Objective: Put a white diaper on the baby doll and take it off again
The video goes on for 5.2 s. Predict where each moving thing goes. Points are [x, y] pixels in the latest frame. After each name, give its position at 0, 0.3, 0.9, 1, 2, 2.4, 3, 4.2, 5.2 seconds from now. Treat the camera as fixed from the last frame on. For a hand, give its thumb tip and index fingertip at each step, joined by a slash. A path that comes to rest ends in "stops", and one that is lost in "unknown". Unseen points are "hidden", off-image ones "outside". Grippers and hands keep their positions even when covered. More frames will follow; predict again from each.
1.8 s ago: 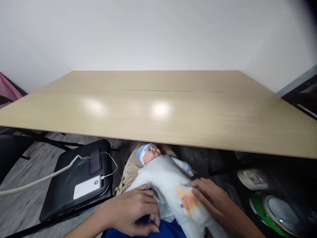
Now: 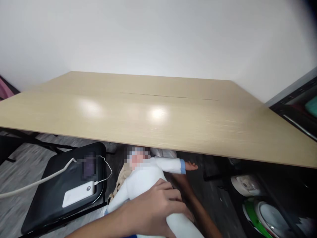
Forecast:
baby doll in white outfit: [151, 192] [149, 187] [148, 187] [148, 188] [149, 193] [144, 212] [167, 156] [160, 99] [160, 91]
left hand: outside/[192, 219] [185, 229]/[193, 219] [178, 232]/[191, 221] [178, 236]/[191, 227] [129, 199]/[127, 181] [115, 215]/[115, 192] [140, 138]/[140, 123] [146, 97]/[141, 94] [140, 91]/[138, 86]

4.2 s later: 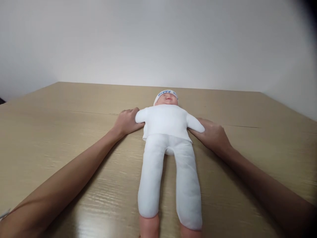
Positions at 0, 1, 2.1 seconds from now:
baby doll in white outfit: [167, 132] [167, 116] [167, 122]
left hand: [146, 122]/[138, 117] [137, 113]/[134, 104] outside
right hand: [192, 126]/[189, 123] [198, 119]/[197, 110] outside

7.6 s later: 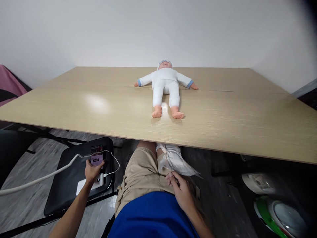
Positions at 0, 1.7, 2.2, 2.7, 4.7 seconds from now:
left hand: [104, 160]/[94, 161] [95, 155]/[98, 158] [96, 157]/[97, 158] unknown

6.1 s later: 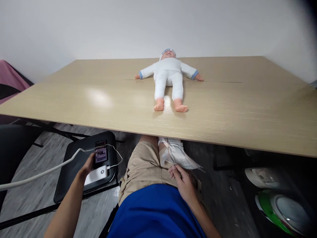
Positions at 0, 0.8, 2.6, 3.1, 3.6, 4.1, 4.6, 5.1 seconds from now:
right hand: [172, 165]/[170, 174] [172, 165]/[169, 173] [173, 165]/[169, 173] [173, 165]/[169, 173] [172, 168]/[169, 177] [202, 156]/[198, 158] [190, 159]/[188, 160] [199, 160]/[195, 160]

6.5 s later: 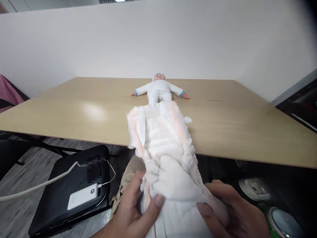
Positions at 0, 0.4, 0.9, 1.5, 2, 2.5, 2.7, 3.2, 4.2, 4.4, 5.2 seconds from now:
baby doll in white outfit: [159, 92] [159, 92] [159, 92] [159, 92] [159, 92] [160, 92] [160, 92] [160, 92] [161, 86] [162, 87] [169, 77]
white diaper: [169, 171] [166, 162] [162, 157] [160, 142] [158, 137] [158, 137] [159, 139] [159, 140] [166, 147] [164, 138] hidden
left hand: [159, 193]/[159, 177] [159, 171]/[157, 167] [157, 175]/[155, 166] [146, 124]/[151, 117] [150, 120]/[172, 118] [153, 119]/[172, 119] [155, 120]/[171, 120] [164, 119]/[171, 121] [165, 97]/[172, 91] [167, 88]/[172, 81] [165, 77]/[169, 78]
right hand: [197, 196]/[199, 191] [189, 166]/[188, 159] [156, 142]/[155, 130] [156, 142]/[155, 130] [156, 144]/[155, 128] [156, 142]/[155, 129] [156, 142]/[156, 129] [156, 142]/[156, 130] [157, 125]/[157, 116] [155, 117]/[156, 109] unknown

